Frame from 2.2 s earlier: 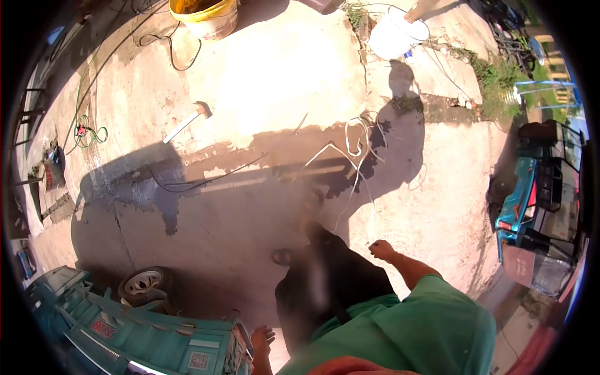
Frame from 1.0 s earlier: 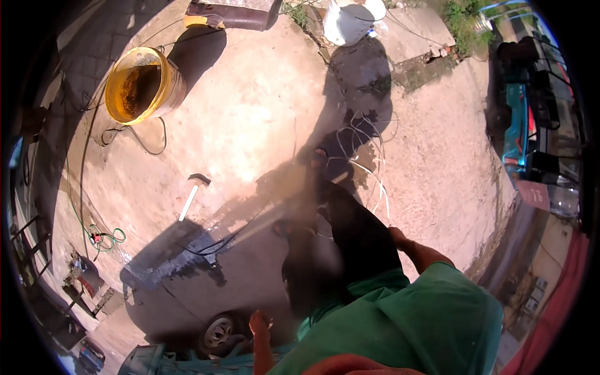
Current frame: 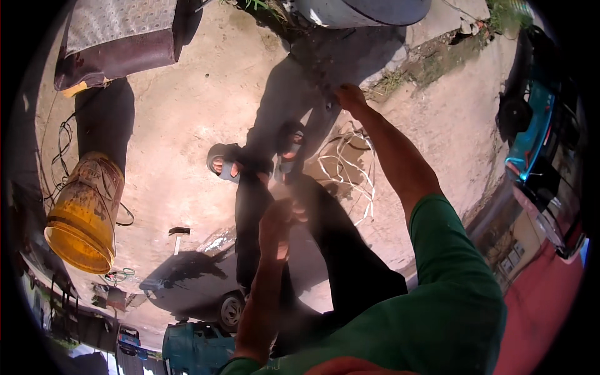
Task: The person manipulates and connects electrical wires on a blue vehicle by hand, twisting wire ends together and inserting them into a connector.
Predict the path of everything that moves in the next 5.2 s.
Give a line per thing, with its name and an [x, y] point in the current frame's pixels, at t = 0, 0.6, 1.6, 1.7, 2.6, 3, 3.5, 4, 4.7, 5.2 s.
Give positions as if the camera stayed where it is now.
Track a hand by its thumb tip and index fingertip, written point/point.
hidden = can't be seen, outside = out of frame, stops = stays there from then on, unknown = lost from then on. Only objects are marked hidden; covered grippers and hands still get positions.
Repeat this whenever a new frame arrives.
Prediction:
short thin metal wire pick: hidden hidden hidden hidden [281, 271] [277, 299] [274, 315] [249, 308] [260, 305] [260, 305]
yellow wire with beige plug: hidden hidden hidden hidden hidden hidden hidden hidden [276, 284] [273, 301]
left hand: [282, 208]/[291, 203] [258, 199]/[273, 198] [264, 201]/[275, 200] [264, 200]/[275, 199] [269, 278]/[277, 274] [297, 290]/[304, 288] [300, 306]/[300, 302] [284, 277]/[285, 275] [275, 287]/[274, 285] [273, 300]/[271, 300]
right hand: [332, 92]/[335, 96] [325, 65]/[329, 67] [321, 72]/[325, 73] [319, 74]/[323, 74] [289, 268]/[291, 263] [294, 284]/[296, 282] [270, 316]/[272, 314] [253, 310]/[255, 308] [262, 306]/[264, 305] [261, 307]/[263, 305]

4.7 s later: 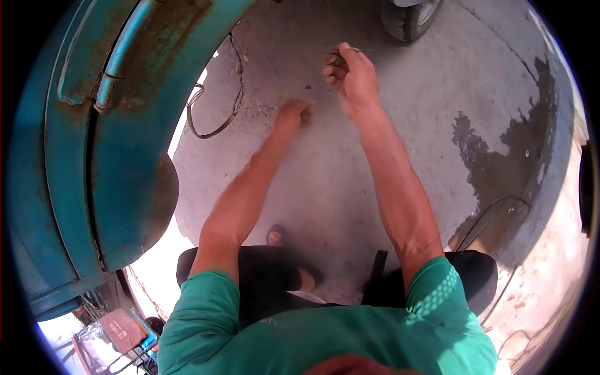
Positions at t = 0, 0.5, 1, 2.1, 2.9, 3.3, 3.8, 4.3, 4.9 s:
short thin metal wire pick: [349, 51] [351, 63] [343, 68] [365, 51] [367, 64] [369, 65] [384, 75] [414, 76] [314, 45]
yellow wire with beige plug: [298, 112] [297, 93] [299, 79] [315, 71] [319, 61] [323, 62] [334, 77] [362, 80] [255, 58]
vehicle wiring harness with socket: [234, 105] [234, 105] [234, 105] [234, 105] [234, 105] [234, 105] [249, 82] [268, 51] [200, 91]
left hand: [298, 100]/[302, 104] [297, 91]/[307, 101] [296, 75]/[309, 86] [310, 72]/[327, 70] [301, 60]/[328, 60] [312, 72]/[321, 73] [247, 61]/[227, 63] [289, 27]/[301, 34] [233, 12]/[247, 17]
right hand: [338, 46]/[329, 53] [349, 57]/[339, 62] [346, 62]/[337, 64] [357, 45]/[344, 39] [349, 58]/[344, 44] [349, 60]/[347, 49] [365, 71]/[360, 57] [399, 78]/[392, 61] [286, 48]/[284, 35]

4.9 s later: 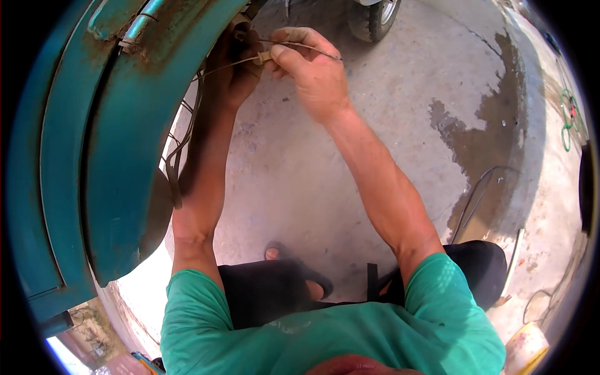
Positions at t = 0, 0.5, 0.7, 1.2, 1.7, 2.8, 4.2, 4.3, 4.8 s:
short thin metal wire pick: [300, 45] [290, 52] [286, 51] [287, 51] [281, 51] [300, 60] [294, 48] [292, 49] [289, 50]
yellow wire with beige plug: [249, 60] [239, 68] [235, 68] [236, 67] [233, 67] [247, 67] [242, 66] stops
vehicle wiring harness with socket: [200, 94] [194, 114] [192, 114] [191, 111] [191, 109] stops
left hand: [225, 25]/[238, 28] [225, 33]/[239, 38] [222, 36]/[236, 40] [222, 41]/[235, 41] [226, 41]/[240, 43] [230, 35]/[240, 27] [231, 39]/[244, 38] stops
right hand: [277, 49]/[273, 39] [263, 55]/[258, 47] [260, 57]/[257, 49] [258, 55]/[254, 47] [256, 57]/[253, 50] [274, 55]/[266, 48] [265, 50]/[259, 44] stops

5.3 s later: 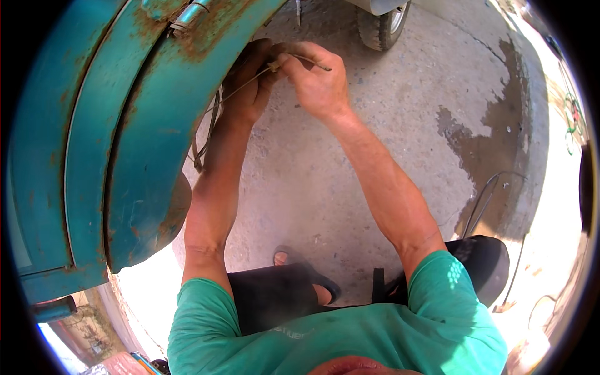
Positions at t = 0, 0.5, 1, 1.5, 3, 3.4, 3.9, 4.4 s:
short thin metal wire pick: [304, 59] [306, 62] [305, 60] [308, 62] [318, 103] [305, 86] [290, 93] [299, 95]
yellow wire with beige plug: [262, 73] [263, 77] [260, 78] [261, 80] [277, 102] [275, 85] [265, 92] [261, 93]
vehicle wiring harness with socket: [217, 103] [218, 104] [217, 100] [217, 96] [208, 99] [203, 106] [192, 143] [190, 150]
left hand: [273, 56]/[272, 45] [268, 57]/[269, 51] [252, 47]/[267, 45] [247, 47]/[263, 42] [248, 37]/[264, 41] [245, 38]/[258, 46] [239, 46]/[252, 54] [237, 46]/[251, 53]
right hand: [286, 59]/[279, 53] [289, 59]/[280, 54] [285, 58]/[277, 53] [288, 59]/[278, 52] [289, 98]/[287, 98] [281, 83]/[281, 75] [270, 87]/[276, 74] [268, 88]/[277, 75]

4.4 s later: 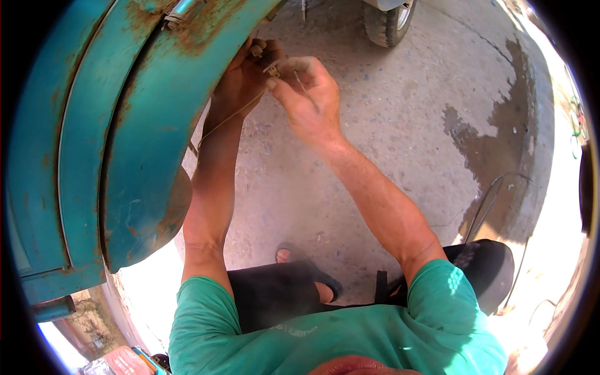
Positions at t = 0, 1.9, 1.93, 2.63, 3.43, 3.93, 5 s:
short thin metal wire pick: [304, 90] [303, 64] [303, 64] [300, 61] [306, 60] [309, 61] [292, 50]
vehicle wiring harness with socket: [193, 144] [190, 152] [190, 152] [188, 154] stops
left hand: [241, 41]/[255, 47] [251, 45]/[265, 45] stops
right hand: [272, 82]/[282, 70] [279, 71]/[283, 62] [279, 71]/[284, 62] [275, 68]/[284, 61] [279, 58]/[278, 57] [278, 58]/[278, 62] [273, 61]/[278, 60]

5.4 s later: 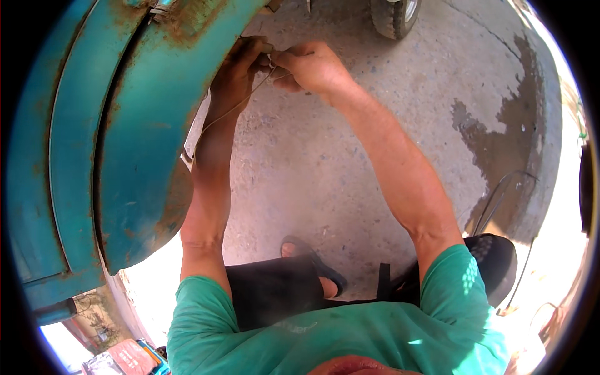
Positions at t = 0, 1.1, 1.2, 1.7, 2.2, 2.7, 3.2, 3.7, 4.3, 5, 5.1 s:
short thin metal wire pick: [304, 53] [293, 59] [294, 59] [304, 57] [304, 56] [317, 59] [307, 62] [305, 65] [308, 64] [301, 56] [301, 55]
yellow wire with beige plug: [268, 74] [264, 87] [264, 88] [266, 87] [267, 86] [272, 85] [265, 87] [264, 88] [269, 83] [264, 80] [265, 80]
vehicle wiring harness with socket: [188, 153] [202, 99] [204, 97] [205, 96] [205, 97] [207, 96] [198, 108] [202, 92] stops
left hand: [251, 43]/[264, 38] [254, 47]/[269, 56] [255, 49]/[269, 57] [260, 51]/[271, 57] [256, 49]/[272, 54] [252, 52]/[270, 50] [244, 53]/[255, 49] [242, 48]/[253, 43] [247, 48]/[259, 45] stops
right hand: [275, 55]/[275, 66] [267, 69]/[278, 79] [267, 69]/[278, 80] [272, 65]/[278, 79] [277, 62]/[280, 75] [283, 62]/[284, 77] [269, 67]/[268, 83] [269, 68]/[271, 86] [275, 66]/[265, 78] [272, 62]/[263, 77] [271, 60]/[265, 77]

